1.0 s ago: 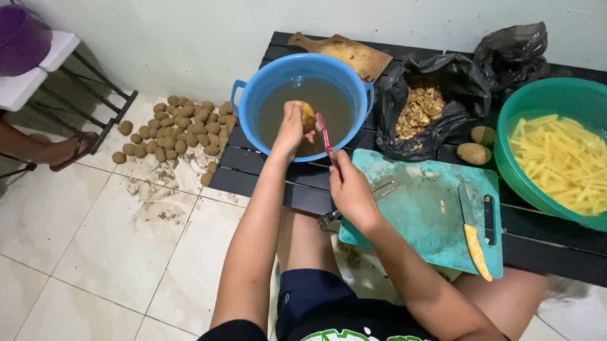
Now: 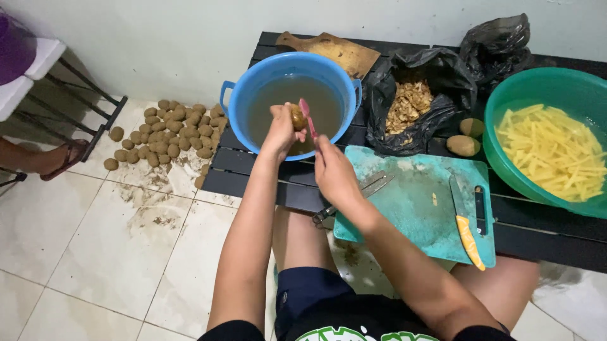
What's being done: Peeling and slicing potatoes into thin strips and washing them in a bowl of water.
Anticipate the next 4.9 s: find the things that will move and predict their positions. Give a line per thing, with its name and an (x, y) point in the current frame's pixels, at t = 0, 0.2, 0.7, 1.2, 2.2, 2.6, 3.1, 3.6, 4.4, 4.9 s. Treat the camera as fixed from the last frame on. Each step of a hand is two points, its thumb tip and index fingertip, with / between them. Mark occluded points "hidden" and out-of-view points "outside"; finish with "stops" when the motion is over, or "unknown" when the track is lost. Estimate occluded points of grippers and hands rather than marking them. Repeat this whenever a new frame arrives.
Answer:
yellow-brown potato: (297, 117) (294, 116) (292, 117) (298, 120) (300, 116) (297, 110) (302, 112) stops
pink toothbrush: (312, 128) (309, 134) (306, 138) (309, 132) (312, 126) (326, 120) (316, 112) (315, 113) (330, 111) (323, 114)
left hand: (289, 105)/(291, 111) (283, 104)/(286, 109) (280, 103)/(282, 110) (289, 105)/(289, 112) (289, 101)/(291, 106) (283, 99)/(293, 94) (292, 99)/(301, 91) (295, 102)/(303, 92) (298, 102)/(308, 95) (296, 102)/(306, 102)
right hand: (317, 153)/(314, 142) (316, 162)/(311, 151) (316, 166)/(309, 152) (317, 158)/(314, 139) (322, 151)/(317, 136) (337, 147)/(334, 135) (325, 140)/(321, 129) (325, 141)/(320, 131) (339, 139)/(337, 128) (334, 142)/(330, 131)

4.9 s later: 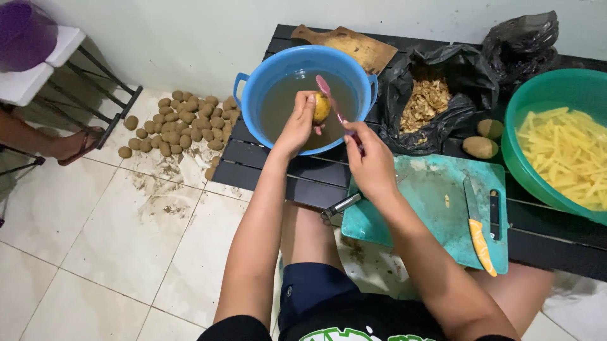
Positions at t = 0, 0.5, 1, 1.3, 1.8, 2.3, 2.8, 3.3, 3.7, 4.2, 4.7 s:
pink toothbrush: (337, 110) (333, 116) (333, 117) (339, 114) (344, 115) (336, 109) (339, 122) (345, 122) (344, 126) (351, 126) (352, 138)
left hand: (310, 96)/(320, 97) (311, 96)/(318, 102) (304, 96)/(314, 103) (307, 96)/(317, 104) (308, 88)/(316, 97) (313, 94)/(321, 103) (313, 95)/(322, 104) (316, 98)/(324, 111) (313, 100)/(320, 110) (308, 94)/(317, 103) (304, 94)/(313, 100)
right hand: (347, 139)/(343, 127) (344, 143)/(339, 132) (344, 141)/(342, 131) (350, 143)/(348, 130) (353, 145)/(352, 133) (346, 136)/(343, 126) (349, 147)/(347, 139) (356, 144)/(354, 135) (356, 147)/(351, 140) (365, 154)/(364, 144) (367, 159)/(363, 152)

